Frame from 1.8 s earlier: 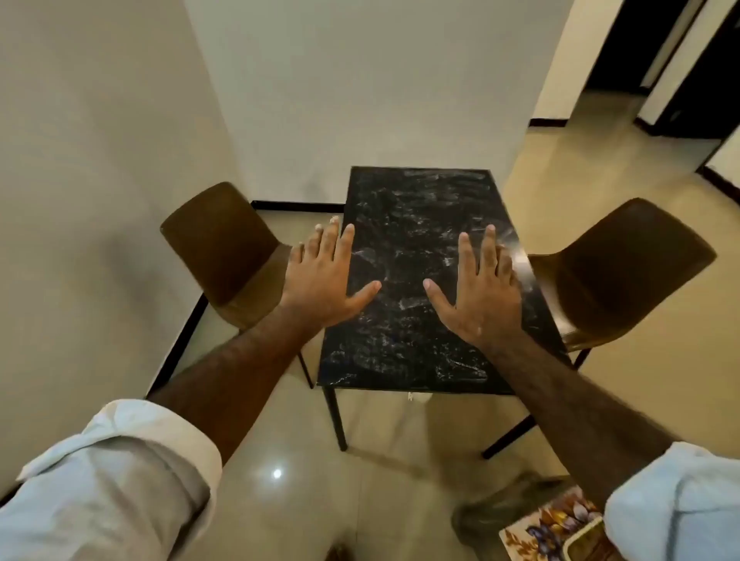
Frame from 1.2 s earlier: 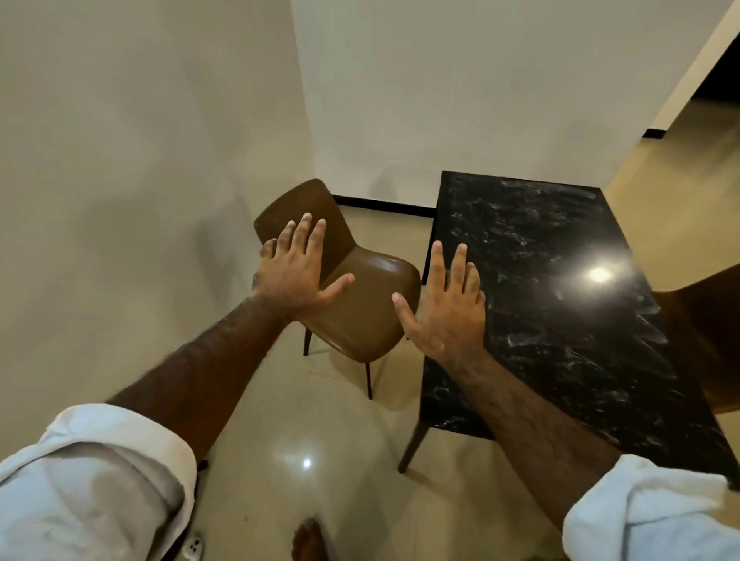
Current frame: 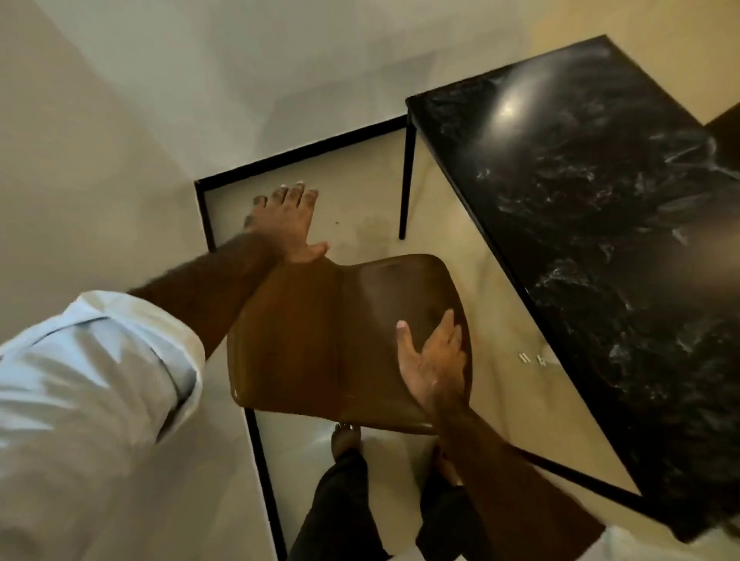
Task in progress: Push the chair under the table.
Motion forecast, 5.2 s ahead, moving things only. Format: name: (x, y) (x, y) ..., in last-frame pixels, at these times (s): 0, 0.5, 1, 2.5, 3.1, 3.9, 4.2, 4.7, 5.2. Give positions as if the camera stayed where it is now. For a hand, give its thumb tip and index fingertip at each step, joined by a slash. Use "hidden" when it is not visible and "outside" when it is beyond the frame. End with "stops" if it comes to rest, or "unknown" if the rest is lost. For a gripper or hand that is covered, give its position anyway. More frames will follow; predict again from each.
brown chair: (341, 341) (334, 338) (362, 325) (450, 337) (450, 337) hidden hidden hidden hidden
left hand: (329, 244)/(309, 186) (314, 256)/(297, 243) (331, 245)/(318, 234) (564, 287)/(576, 191) unknown

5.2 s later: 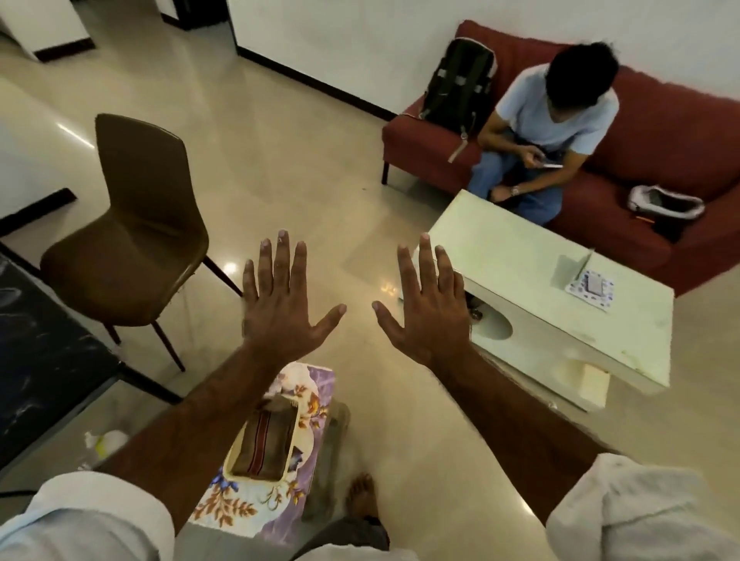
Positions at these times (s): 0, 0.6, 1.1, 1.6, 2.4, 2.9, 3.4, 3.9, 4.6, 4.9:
brown chair: (136, 231) (136, 231) (136, 231) (136, 231) (146, 204) (138, 204) (100, 228) (101, 238) (94, 236) (84, 226)
left hand: (341, 305)/(295, 241) (297, 203)/(241, 172) (214, 166)/(152, 153) (129, 134)/(67, 133) (149, 183)/(178, 196) (163, 186)/(174, 190) (117, 216)/(125, 221) (117, 233)/(131, 241) (113, 233)/(123, 237) (90, 214)/(100, 231)
right hand: (374, 299)/(406, 246) (312, 189)/(316, 145) (217, 155)/(209, 121) (126, 128)/(112, 100) (93, 154)/(95, 149) (106, 158)/(110, 157) (68, 173)/(76, 170) (67, 187)/(78, 184) (64, 185)/(70, 180) (54, 172)/(50, 171)

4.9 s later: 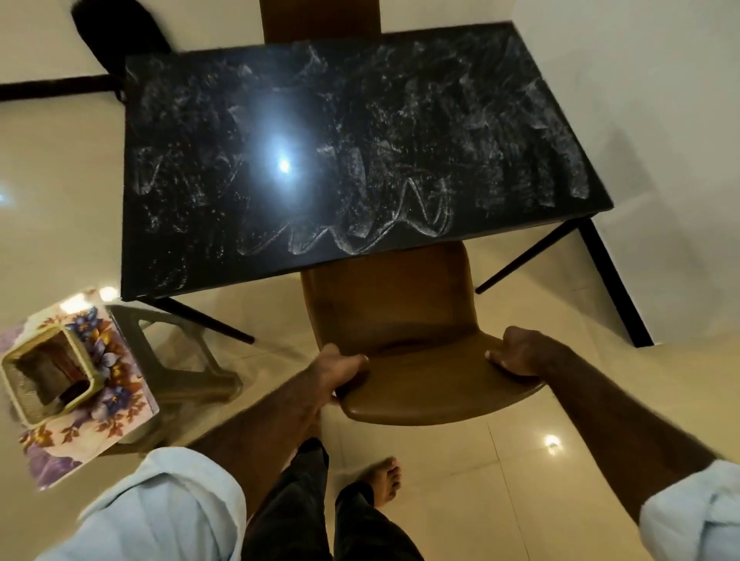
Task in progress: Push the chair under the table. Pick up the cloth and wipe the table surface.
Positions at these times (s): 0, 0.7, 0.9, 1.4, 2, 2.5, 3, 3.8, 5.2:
brown chair: (410, 341) (370, 337) stops
left hand: (367, 357)/(353, 355) (241, 286)/(189, 142) (82, 224)/outside outside outside outside outside outside (3, 315)/(11, 363)
right hand: (485, 348)/(507, 344) (328, 295)/(446, 216) (171, 239)/(307, 116) outside outside outside outside outside outside

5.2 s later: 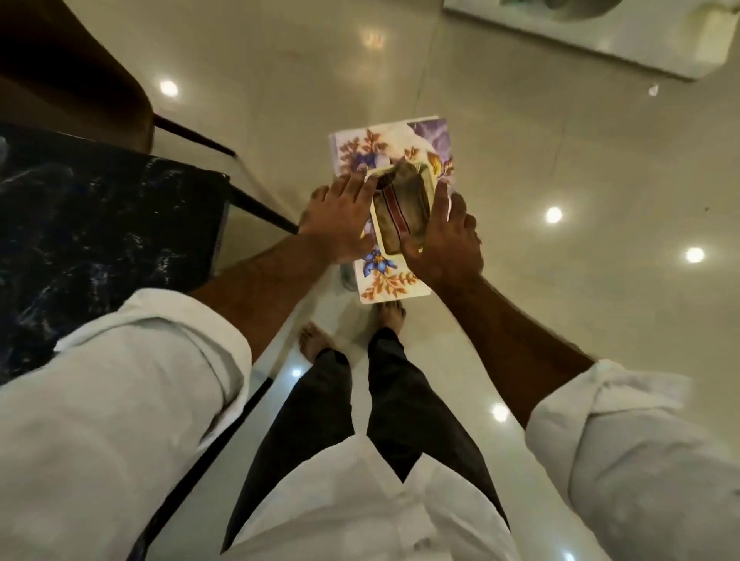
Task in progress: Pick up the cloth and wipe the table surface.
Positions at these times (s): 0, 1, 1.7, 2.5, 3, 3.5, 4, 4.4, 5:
tan cloth with red stripe: (401, 208) (405, 207) (117, 196) (64, 331) (74, 302) (104, 228) (129, 274) (70, 205) (122, 181)
left hand: (373, 236)/(368, 171) (400, 185)/(400, 174) outside (32, 394)/outside (42, 397)/(2, 392) (37, 403)/outside (21, 380)/outside stops
right hand: (402, 227)/(446, 189) (401, 223)/(415, 215) (125, 149)/(109, 138) (84, 346)/(38, 335) (46, 342)/(5, 310) (74, 263)/(40, 221) (118, 312)/(74, 275) (34, 244)/(1, 196) (79, 200)/(54, 152)

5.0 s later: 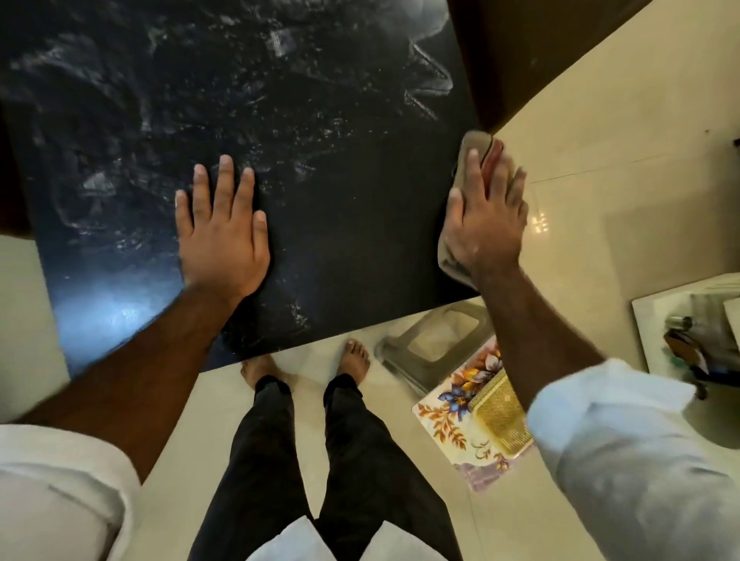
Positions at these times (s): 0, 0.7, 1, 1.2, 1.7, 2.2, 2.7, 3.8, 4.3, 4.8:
tan cloth with red stripe: (478, 208) (449, 237) (267, 262) (287, 295) (178, 279) (180, 307) (125, 279) (40, 165) (189, 232) (193, 119)
left hand: (257, 207)/(237, 163) (215, 208)/(201, 160) (200, 208)/(190, 162) (138, 214)/(123, 165) (89, 213)/(83, 164) (226, 320)/(204, 262) (167, 272)/(146, 218) (77, 159)/(69, 105) (216, 241)/(235, 188) (225, 121)/(231, 69)
right hand: (452, 187)/(481, 150) (411, 227)/(443, 189) (224, 270)/(236, 216) (248, 307)/(262, 258) (136, 283)/(148, 229) (289, 248)/(305, 214) (289, 245)/(305, 209) (305, 238)/(337, 213) (302, 235)/(338, 213) (247, 188)/(300, 171)

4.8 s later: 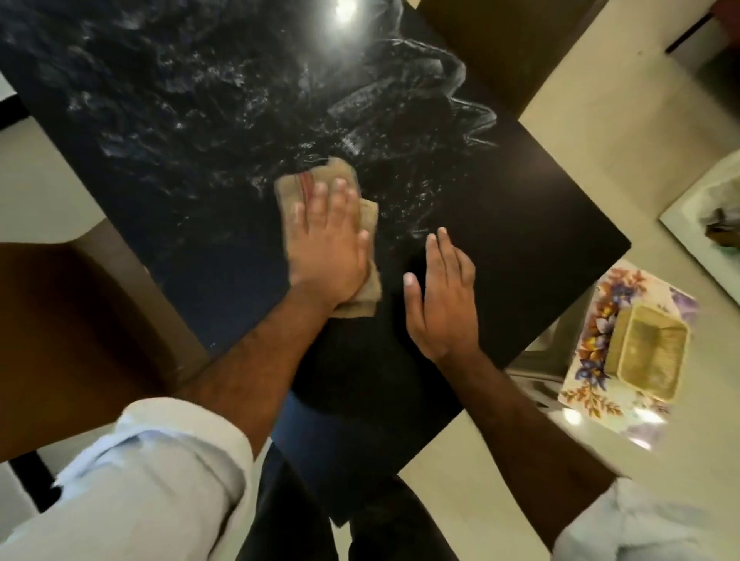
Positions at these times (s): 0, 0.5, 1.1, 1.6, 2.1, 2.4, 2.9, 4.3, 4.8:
tan cloth with red stripe: (330, 235) (366, 238) (347, 185) (470, 126) (485, 143) (359, 64) (364, 99) (185, 190) (149, 154)
left hand: (362, 225)/(343, 183) (271, 229)/(256, 193) (273, 231)/(259, 193) (291, 230)/(282, 190) (296, 214)/(289, 174) (295, 211)/(287, 168) (192, 155)/(179, 125) (126, 193)/(147, 161) (154, 137)/(125, 104)
right hand: (412, 270)/(437, 237) (321, 256)/(347, 210) (312, 201)/(328, 157) (440, 113)/(470, 90) (453, 134)/(485, 118) (326, 73)/(345, 41) (329, 94)/(353, 62) (145, 203)/(167, 167) (355, 178)/(370, 156)

